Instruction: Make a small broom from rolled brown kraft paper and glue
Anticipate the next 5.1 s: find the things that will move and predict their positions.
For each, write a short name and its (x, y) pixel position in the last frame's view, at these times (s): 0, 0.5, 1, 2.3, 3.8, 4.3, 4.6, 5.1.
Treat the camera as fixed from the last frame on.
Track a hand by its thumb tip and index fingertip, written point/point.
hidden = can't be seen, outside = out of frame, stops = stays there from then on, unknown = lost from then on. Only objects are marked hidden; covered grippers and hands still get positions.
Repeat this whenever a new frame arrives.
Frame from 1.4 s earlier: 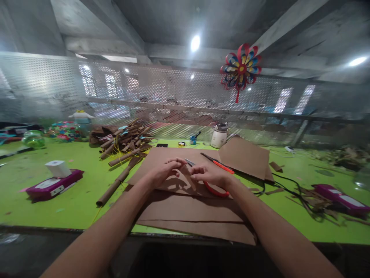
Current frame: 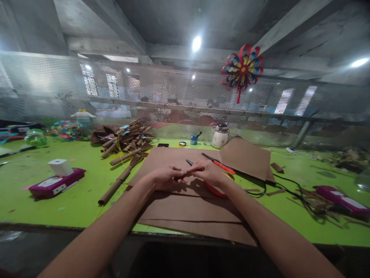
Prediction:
small rolled kraft paper strip: (186, 174) (188, 174) (190, 175) (190, 173) (192, 168) (189, 170) stops
left hand: (186, 174)/(188, 178) (189, 175)/(190, 180) (193, 176)/(191, 181) (188, 174)/(185, 179) (190, 174)/(191, 181) (188, 169)/(190, 170) stops
right hand: (192, 173)/(186, 172) (195, 175)/(190, 175) (193, 175)/(196, 181) (197, 171)/(198, 175) (196, 171)/(193, 171) (194, 174)/(193, 178) (194, 173)/(190, 173) (193, 173)/(188, 170)

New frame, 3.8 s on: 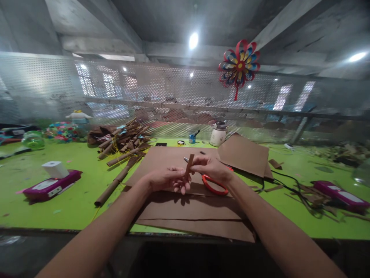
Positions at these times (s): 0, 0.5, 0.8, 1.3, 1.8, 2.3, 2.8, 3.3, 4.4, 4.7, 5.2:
small rolled kraft paper strip: (189, 167) (187, 169) (186, 169) (185, 168) (184, 169) (183, 173) (186, 171) (185, 173) (187, 171) stops
left hand: (187, 173)/(189, 180) (186, 168)/(187, 170) (185, 171)/(184, 170) (185, 171)/(184, 169) (184, 166)/(186, 170) (187, 171)/(185, 180) (188, 170)/(186, 178) (186, 174)/(186, 179) (188, 173)/(189, 177) (186, 173)/(185, 179) (185, 176)/(183, 179)

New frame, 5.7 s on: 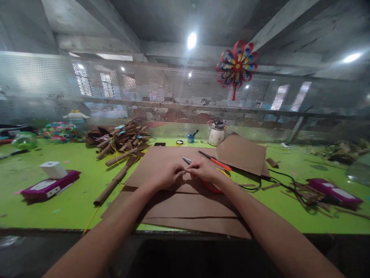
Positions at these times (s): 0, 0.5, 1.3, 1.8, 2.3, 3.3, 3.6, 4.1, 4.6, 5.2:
small rolled kraft paper strip: (186, 171) (186, 168) (186, 169) (188, 170) (184, 167) (177, 158) (176, 156) (178, 159) (178, 160) (164, 161)
left hand: (185, 173)/(185, 177) (184, 175)/(187, 175) (185, 172)/(182, 180) (186, 171)/(187, 177) (185, 168)/(185, 171) (179, 162)/(179, 159) (177, 160)/(179, 158) (179, 161)/(181, 160) (183, 165)/(185, 165) (167, 161)/(166, 157)
right hand: (187, 171)/(188, 176) (192, 167)/(192, 168) (191, 167)/(195, 170) (190, 161)/(196, 166) (191, 155)/(190, 167) (183, 173)/(187, 178) (189, 165)/(185, 170) (182, 171)/(186, 179) (180, 174)/(181, 180) (206, 149)/(207, 156)

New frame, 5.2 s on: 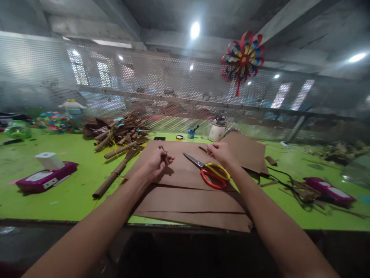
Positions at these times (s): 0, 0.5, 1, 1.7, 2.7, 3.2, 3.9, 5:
stack of large kraft paper sheets: (184, 182) (184, 182) (184, 182) (181, 178) (176, 174) (173, 174) stops
right hand: (207, 144)/(208, 151) (209, 140)/(209, 147) (248, 236)/(231, 218) (242, 196)/(236, 194) (236, 225)/(235, 232) (237, 233)/(236, 236) (235, 221)/(238, 227) (220, 219)/(228, 225)

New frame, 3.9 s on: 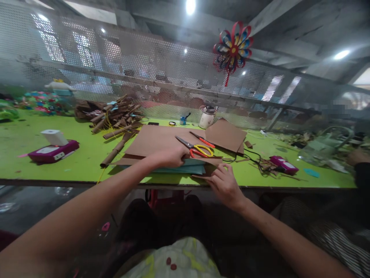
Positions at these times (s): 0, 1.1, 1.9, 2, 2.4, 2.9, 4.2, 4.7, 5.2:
stack of large kraft paper sheets: (165, 147) (165, 146) (164, 147) (164, 147) (164, 145) (164, 145) (164, 149) (163, 149) (174, 159)
small kraft paper square: (200, 178) hidden (197, 178) (197, 178) (197, 178) (192, 176) (191, 179) (215, 183) (184, 137)
kraft paper offcut: hidden (197, 173) (209, 168) (210, 168) (213, 165) hidden hidden hidden hidden
left hand: (182, 164)/(185, 166) (184, 161)/(186, 163) (187, 170)/(185, 171) (186, 168)/(184, 170) (183, 162)/(185, 163) (184, 162)/(185, 164) (183, 169)/(181, 169) (183, 177)/(185, 175) (178, 127)/(176, 135)
right hand: (210, 180)/(212, 184) (200, 180)/(205, 184) (219, 171)/(216, 173) (218, 171)/(216, 174) (224, 171)/(220, 168) (202, 174)/(196, 175) (198, 187)/(196, 181) (223, 177)/(224, 181) (189, 133)/(196, 139)

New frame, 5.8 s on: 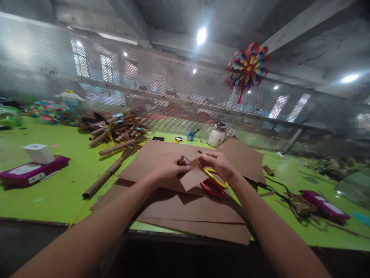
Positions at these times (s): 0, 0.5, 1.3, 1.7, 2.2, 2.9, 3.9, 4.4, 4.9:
small kraft paper square: (193, 176) (196, 173) (197, 174) (197, 177) (197, 175) (199, 177) (201, 177) (200, 181) (198, 181)
left hand: (193, 168)/(189, 170) (190, 165)/(188, 167) (189, 157)/(190, 164) (194, 166)/(187, 171) (194, 165)/(187, 170) (196, 166)/(186, 174) (196, 168)/(190, 171) stops

